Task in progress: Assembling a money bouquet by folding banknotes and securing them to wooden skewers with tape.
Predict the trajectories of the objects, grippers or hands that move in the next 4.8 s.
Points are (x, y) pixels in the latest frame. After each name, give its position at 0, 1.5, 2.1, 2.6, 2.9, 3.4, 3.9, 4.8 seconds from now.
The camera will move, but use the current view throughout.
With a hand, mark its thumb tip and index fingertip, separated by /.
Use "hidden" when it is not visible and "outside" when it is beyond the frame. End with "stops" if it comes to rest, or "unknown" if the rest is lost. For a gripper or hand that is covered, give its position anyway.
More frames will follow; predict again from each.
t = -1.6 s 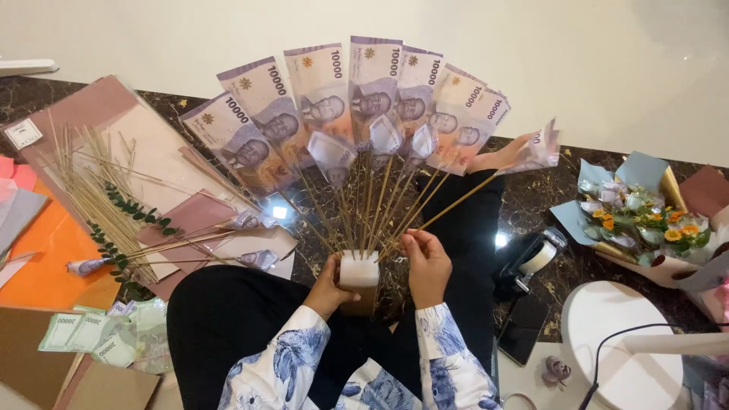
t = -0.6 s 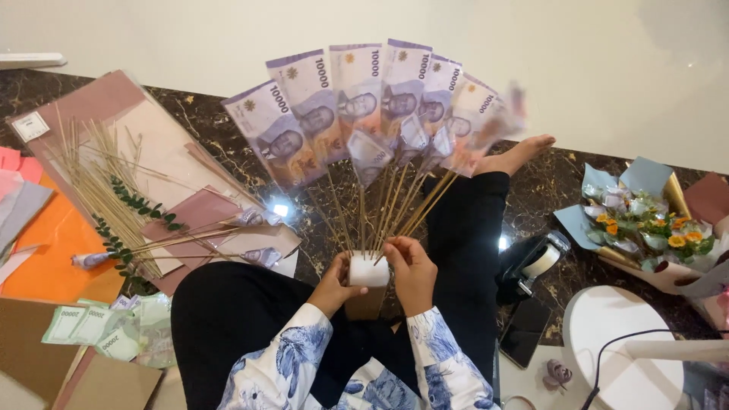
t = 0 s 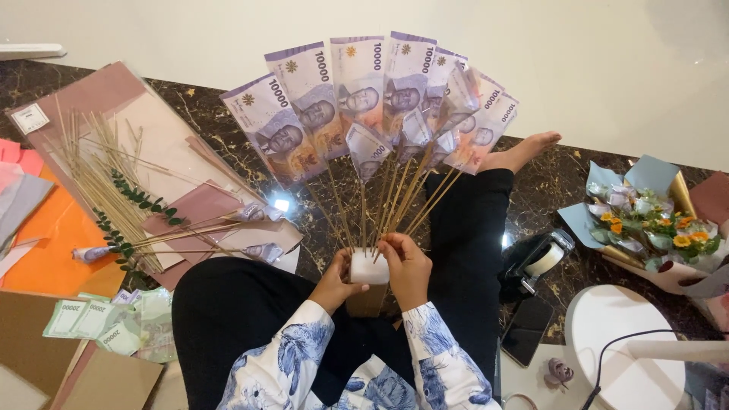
folded banknote flower on skewer: (451, 123) (421, 112) (423, 111) (404, 133) (415, 134) (406, 152) (401, 157) (399, 174)
left hand: (372, 289)/(358, 255) (380, 281)/(364, 262) (382, 284)/(371, 265) (378, 283)/(366, 266) stops
right hand: (381, 242)/(384, 236) (376, 249)/(381, 245) (386, 239)/(384, 247) (378, 256)/(376, 263) (390, 241)/(386, 245) (384, 253)/(382, 259) (380, 258)/(379, 263) (379, 261)/(378, 269)

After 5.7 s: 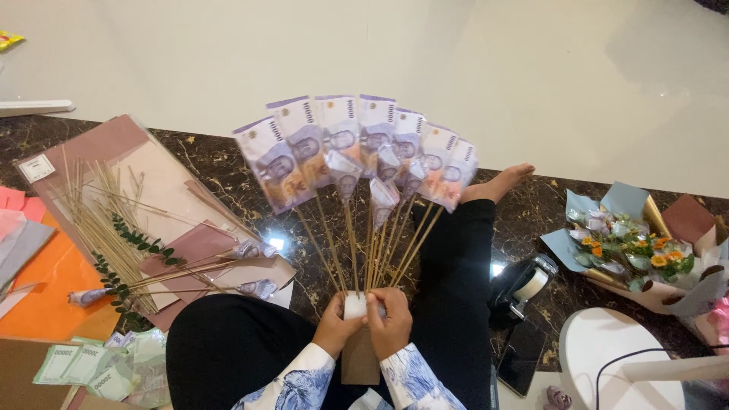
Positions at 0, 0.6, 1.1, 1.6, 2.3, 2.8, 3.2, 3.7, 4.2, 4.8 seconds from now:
folded banknote flower on skewer: (382, 211) (369, 180) (354, 193) (355, 194) stops
folded banknote flower on skewer: (265, 251) (265, 251) (265, 251) (276, 218) (173, 132) (317, 178) (341, 196) (362, 204) (366, 230) (373, 231)
folded banknote flower on skewer: (243, 251) (243, 251) (243, 251) (251, 219) (211, 168) (317, 216) (332, 233) (255, 229) (247, 249) (247, 249)
left hand: (370, 317)/(357, 298) (327, 249)/(331, 254) (198, 260)/(201, 256) (217, 245)/(220, 234) (254, 219)/(258, 211) (329, 264)/(330, 253) (337, 282)/(339, 273) (283, 264)/(280, 253) (339, 292)/(337, 284) (361, 313)/(353, 292)
right hand: (371, 298)/(369, 297) (357, 290)/(362, 280) (361, 280)/(378, 274) (375, 278)/(384, 274) (377, 275)/(373, 269) (342, 291)/(337, 280) (348, 293)/(345, 287) (364, 296)/(360, 287) (368, 301)/(370, 294) (372, 302)/(374, 296)

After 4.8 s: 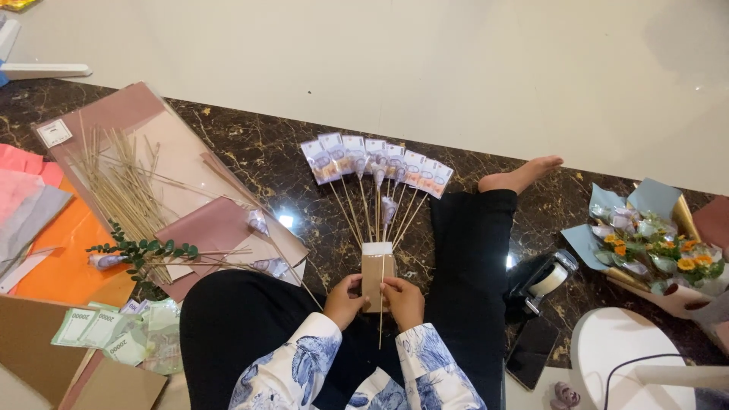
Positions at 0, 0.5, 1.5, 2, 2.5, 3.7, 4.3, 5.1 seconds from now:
folded banknote flower on skewer: (387, 215) (377, 203) (346, 217) (314, 242) (316, 237) (291, 209) (274, 204) (295, 178)
folded banknote flower on skewer: (260, 225) (260, 225) (260, 225) (260, 225) (260, 225) (260, 225) (260, 225) (283, 191)
folded mauve wrapping paper: (210, 230) (210, 230) (210, 230) (210, 230) (210, 230) (210, 230) (215, 236) (233, 218)
left hand: (370, 297)/(363, 275) (371, 298)/(365, 281) (358, 275)/(356, 268) (318, 256)/(319, 251) (324, 257)/(321, 253) (256, 237)/(247, 231) (198, 280)/(203, 260) (214, 261)/(209, 249)
right hand: (382, 287)/(385, 281) (378, 270)/(382, 266) (366, 293)/(368, 287) (357, 318)/(352, 316) (362, 336)/(359, 334) (326, 289)/(327, 285) (310, 273)/(313, 270) (319, 247)/(319, 244)

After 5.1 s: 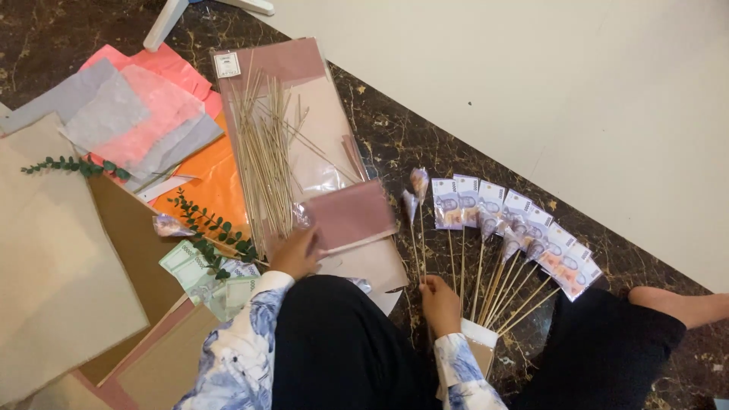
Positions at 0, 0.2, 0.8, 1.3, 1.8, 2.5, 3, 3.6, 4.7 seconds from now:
folded banknote flower on skewer: (420, 191) (441, 206) stops
folded mauve wrapping paper: (351, 214) (392, 209) stops
left hand: (322, 255)/(322, 241) (312, 255)/(299, 224) (270, 269)/(264, 251) (284, 271)/(280, 250) (290, 259)/(283, 230) (300, 227)/(282, 206) (333, 226)/(333, 208) (300, 221)/(290, 202) (305, 194)/(291, 168)
right hand: (424, 286)/(423, 280) (414, 288)/(428, 269) (388, 299)/(393, 275) stops

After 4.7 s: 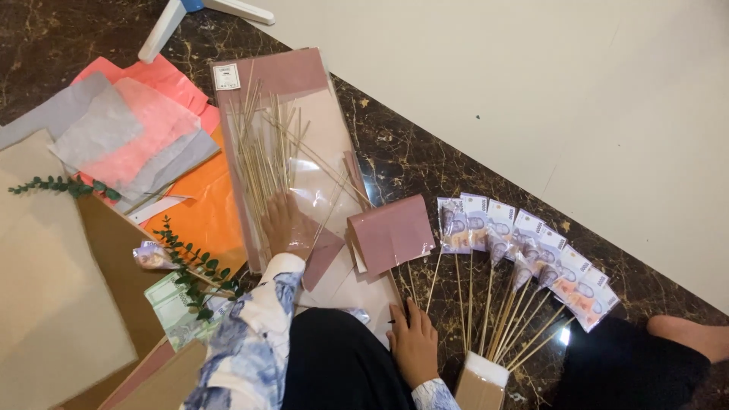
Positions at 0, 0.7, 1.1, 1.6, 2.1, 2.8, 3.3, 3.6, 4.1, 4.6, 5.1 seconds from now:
short wooden skewer: hidden hidden hidden hidden hidden hidden (319, 277) (351, 313) outside outside outside
clear cellophane sheet: (294, 184) (295, 159) (295, 162) (301, 158) (298, 179) (298, 179) (298, 179) hidden hidden hidden hidden
left hand: (302, 219)/(288, 192) (272, 195)/(269, 182) (274, 179)/(270, 163) (302, 190)/(303, 193) (317, 231)/(319, 234) (317, 225)/(309, 228) (311, 275)/(320, 260) (343, 321)/(349, 310) outside outside outside
right hand: (390, 334)/(394, 306) (389, 339)/(393, 311) (388, 343)/(394, 314) (389, 343)/(394, 313) (390, 336)/(395, 310) (390, 335)/(395, 308) (392, 337)/(394, 308) (406, 346)/(405, 321) outside outside outside

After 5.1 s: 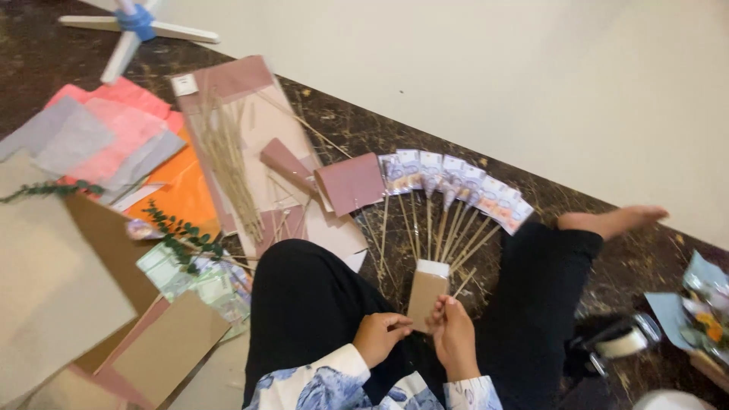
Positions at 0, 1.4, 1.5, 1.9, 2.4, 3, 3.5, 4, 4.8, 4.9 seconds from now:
short wooden skewer: (450, 300) (463, 282) (462, 281) (461, 281) (461, 282) (448, 280) hidden hidden (486, 309) (472, 321)
bunch of green and purple banknotes: hidden (220, 281) (220, 281) (222, 281) (216, 248) (317, 323) (310, 320) stops
clear plastic banknote sleeve: hidden hidden hidden hidden hidden hidden (236, 360) (223, 329) (408, 289) (407, 285)
left hand: (411, 332)/(416, 321) (213, 290)/(207, 266) (211, 291)/(207, 262) (225, 294)/(210, 264) (209, 241)/(210, 241) (315, 290)/(299, 288) (244, 382)/(234, 345) (225, 314)/(220, 309) (406, 304)/(421, 294) (405, 306)/(417, 294)
right hand: (451, 297)/(442, 299) (439, 296)/(445, 288) (439, 296)/(445, 288) (438, 296)/(444, 288) (439, 296)/(444, 288) (430, 294)/(434, 284) (412, 297)/(411, 286) (365, 282)/(371, 267) (432, 320)/(439, 302) (430, 321)/(437, 309)

